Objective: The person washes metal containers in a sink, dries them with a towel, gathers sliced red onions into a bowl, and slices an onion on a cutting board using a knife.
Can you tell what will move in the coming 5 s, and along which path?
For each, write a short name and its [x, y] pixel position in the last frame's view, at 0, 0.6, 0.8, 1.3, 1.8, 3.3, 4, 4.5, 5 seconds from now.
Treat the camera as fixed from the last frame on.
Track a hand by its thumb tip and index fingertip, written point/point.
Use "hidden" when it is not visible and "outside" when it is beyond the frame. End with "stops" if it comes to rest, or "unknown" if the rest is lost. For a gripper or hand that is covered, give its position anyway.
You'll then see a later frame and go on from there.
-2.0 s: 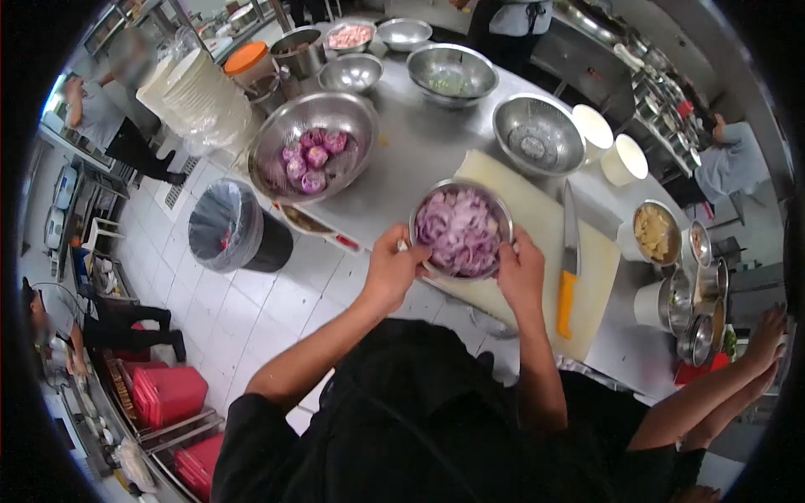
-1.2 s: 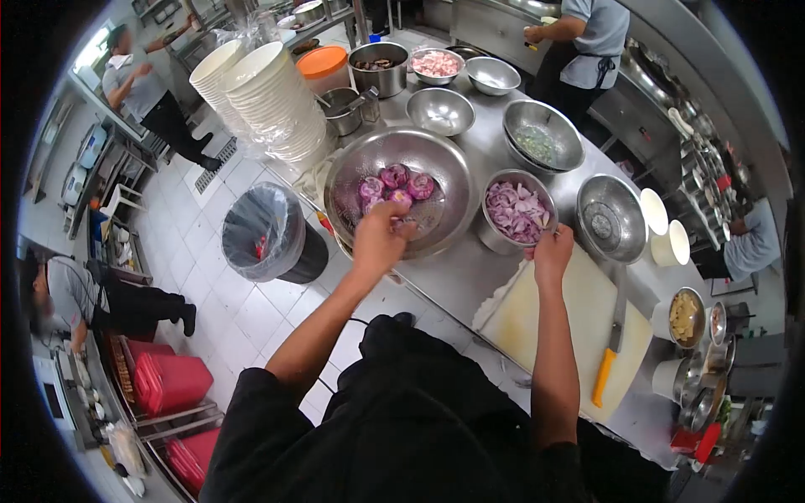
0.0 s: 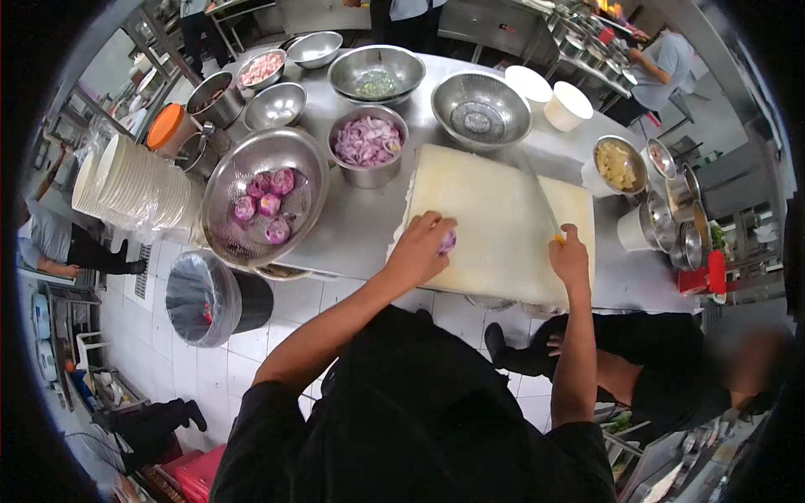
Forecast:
chef's knife with yellow handle: [553, 224] [472, 244] [467, 243] [453, 235] [475, 243] [466, 238] [456, 226] stops
peeled red onion: [445, 240] [450, 237] [448, 236] [446, 235] [483, 233] [443, 228] stops
left hand: [445, 256]/[452, 229] [446, 242]/[444, 229] [446, 242]/[444, 231] [448, 248]/[444, 230] [365, 235]/[365, 215] [446, 239]/[445, 226] [439, 228]/[441, 223] stops
right hand: [553, 241]/[560, 237] [481, 275]/[487, 271] [473, 276]/[482, 270] [452, 266]/[462, 262] [479, 269]/[481, 271] [468, 259]/[476, 253] [452, 243]/[462, 242] [457, 245]/[468, 245] [451, 247]/[465, 240]

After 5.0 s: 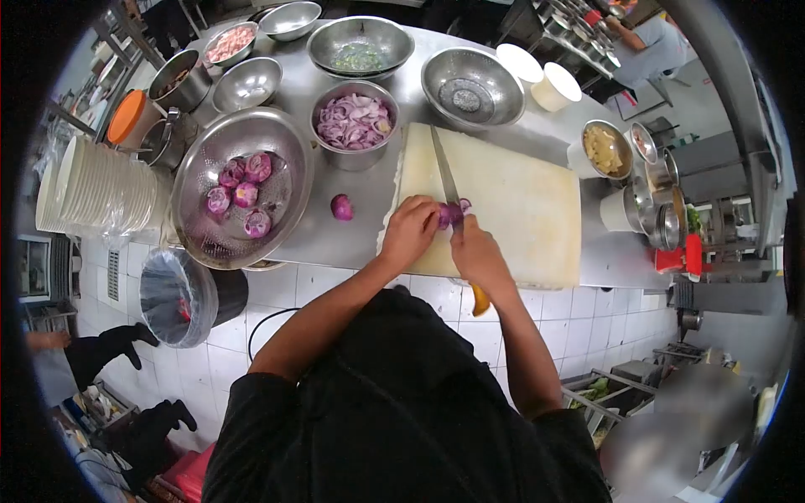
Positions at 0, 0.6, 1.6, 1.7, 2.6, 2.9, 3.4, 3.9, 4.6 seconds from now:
chef's knife with yellow handle: [455, 216] [449, 216] [460, 222] [454, 218] [449, 216] [450, 217] [456, 222] [466, 218] [430, 234]
left hand: [435, 218]/[436, 212] [436, 216]/[436, 208] [445, 218]/[440, 219] [444, 217]/[441, 217] [441, 216]/[441, 217] [440, 216]/[441, 218] [442, 216]/[440, 215] [449, 218]/[447, 213] [345, 224]/[339, 209]
right hand: [450, 236]/[462, 227] [443, 237]/[455, 222] [458, 235]/[465, 230] [450, 237]/[457, 228] [445, 233]/[453, 223] [445, 236]/[451, 225] [454, 238]/[456, 232] [458, 234]/[468, 229] [413, 263]/[415, 258]

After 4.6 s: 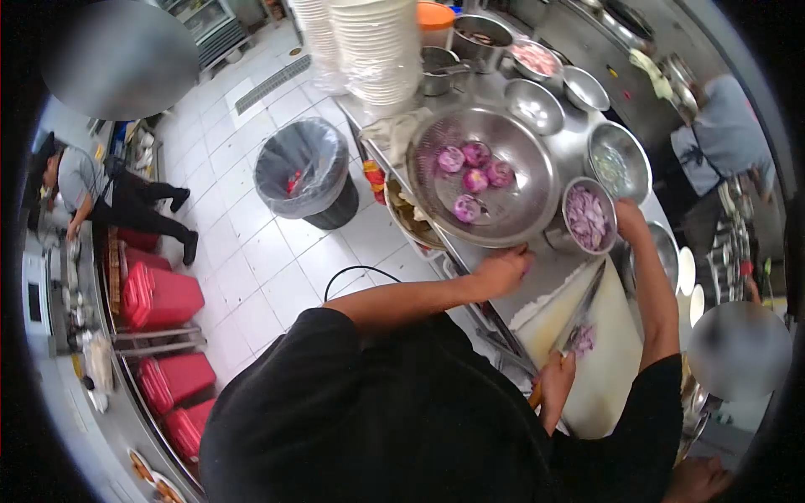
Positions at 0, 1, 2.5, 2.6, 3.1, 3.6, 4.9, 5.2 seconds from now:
chef's knife with yellow handle: [570, 337] [581, 340] [586, 342] [586, 344] [581, 344] [582, 347] [579, 337] [578, 335]
red onion half: [525, 260] [573, 334] stops
left hand: [519, 274]/[526, 261] [571, 338]/[578, 330] [569, 333]/[572, 329] [570, 333]/[573, 329] [574, 335]/[581, 335] [576, 331]/[572, 329] stops
right hand: [545, 345]/[543, 342] [574, 355]/[578, 358] [579, 358]/[578, 361] [580, 359]/[577, 362] [571, 361]/[574, 362] [576, 360]/[573, 365] [567, 351]/[571, 351] [568, 349]/[570, 351]

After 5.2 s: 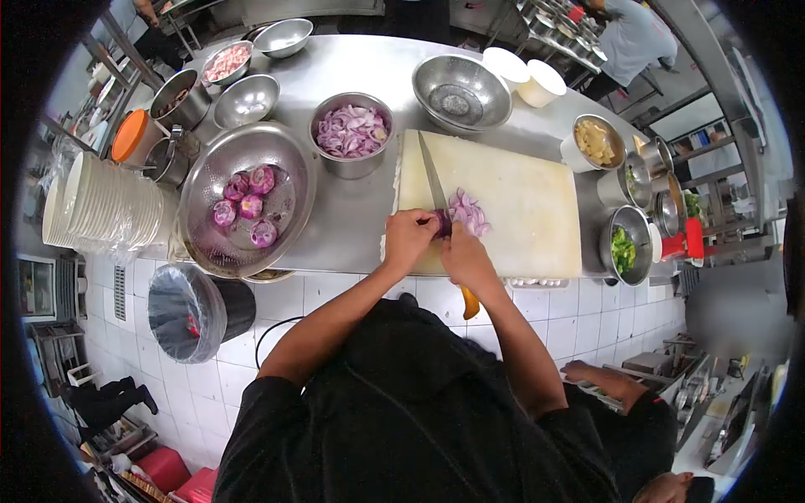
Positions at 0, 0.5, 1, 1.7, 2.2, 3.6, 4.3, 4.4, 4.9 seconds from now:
chef's knife with yellow handle: [444, 219] [449, 219] [443, 217] [449, 227] [443, 222] [465, 231] [450, 232] [446, 233] [431, 226]
peeled red onion: [263, 234] [263, 234] [263, 234] [263, 234] [263, 234] [257, 213] [426, 223] stops
left hand: [433, 219]/[432, 217] [438, 219]/[437, 220] [436, 218]/[434, 216] [436, 219]/[437, 224] [438, 221]/[435, 222] [273, 221]/[253, 205] [421, 235]/[417, 215] stops
right hand: [447, 239]/[454, 236] [456, 241]/[462, 235] [450, 238]/[456, 232] [455, 249]/[459, 249] [445, 246]/[453, 243] [472, 255]/[477, 250] [457, 255]/[464, 251] [453, 255]/[460, 251] [437, 253]/[445, 247]

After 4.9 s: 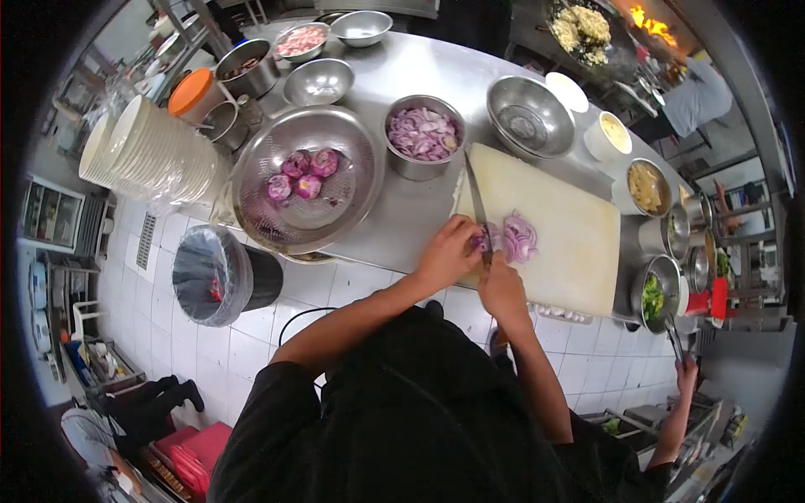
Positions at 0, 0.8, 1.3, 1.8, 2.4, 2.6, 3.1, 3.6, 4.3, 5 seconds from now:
chef's knife with yellow handle: [485, 241] [536, 263] [519, 266] [506, 253] [503, 243] [500, 239] [496, 239] [501, 248] stops
peeled red onion: [482, 239] [505, 237] [491, 249] [491, 250] [489, 248] [488, 248] [488, 247] [489, 246] [497, 247] [496, 245]
left hand: [477, 249]/[478, 231] [463, 237]/[458, 207] [487, 259]/[498, 244] [488, 255]/[489, 243] [485, 251]/[486, 241] [484, 250]/[485, 240] [484, 249]/[485, 240] [484, 250]/[486, 242] [496, 251]/[502, 244] [495, 241]/[490, 240]
right hand: [487, 269]/[495, 264] [533, 286]/[536, 290] [520, 289]/[524, 285] [506, 272]/[515, 269] [504, 259]/[509, 257] [499, 259]/[506, 257] [496, 263]/[505, 259] [498, 266]/[506, 268] [507, 266]/[515, 259] [503, 264]/[509, 262]

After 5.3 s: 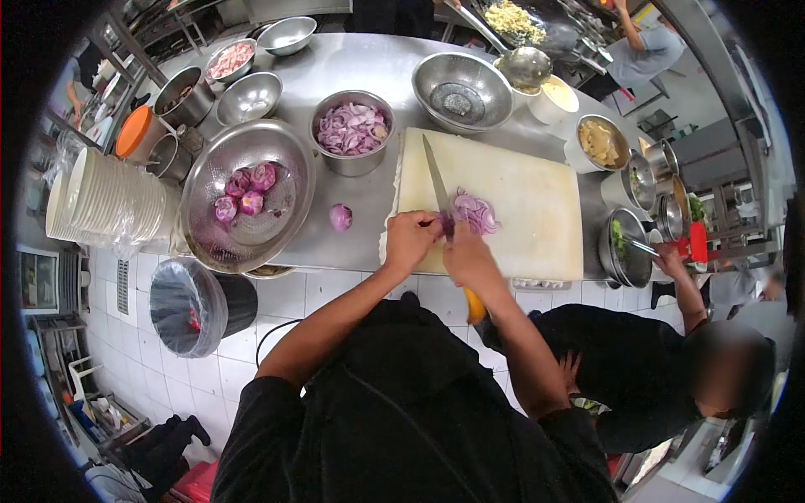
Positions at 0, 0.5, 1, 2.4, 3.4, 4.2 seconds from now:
chef's knife with yellow handle: [447, 223] [449, 218] [446, 218] [433, 233] [453, 226] [451, 219]
red onion half: [340, 216] [340, 216] [340, 216] [345, 225] [394, 208] [431, 214]
left hand: [439, 222]/[435, 222] [437, 220]/[436, 222] [436, 221]/[435, 219] [354, 233]/[350, 212] [402, 222]/[396, 197] [433, 218]/[430, 211]
right hand: [452, 242]/[459, 238] [451, 237]/[458, 229] [450, 235]/[455, 233] [438, 253]/[443, 251] [459, 255]/[466, 240] [453, 240]/[464, 238]

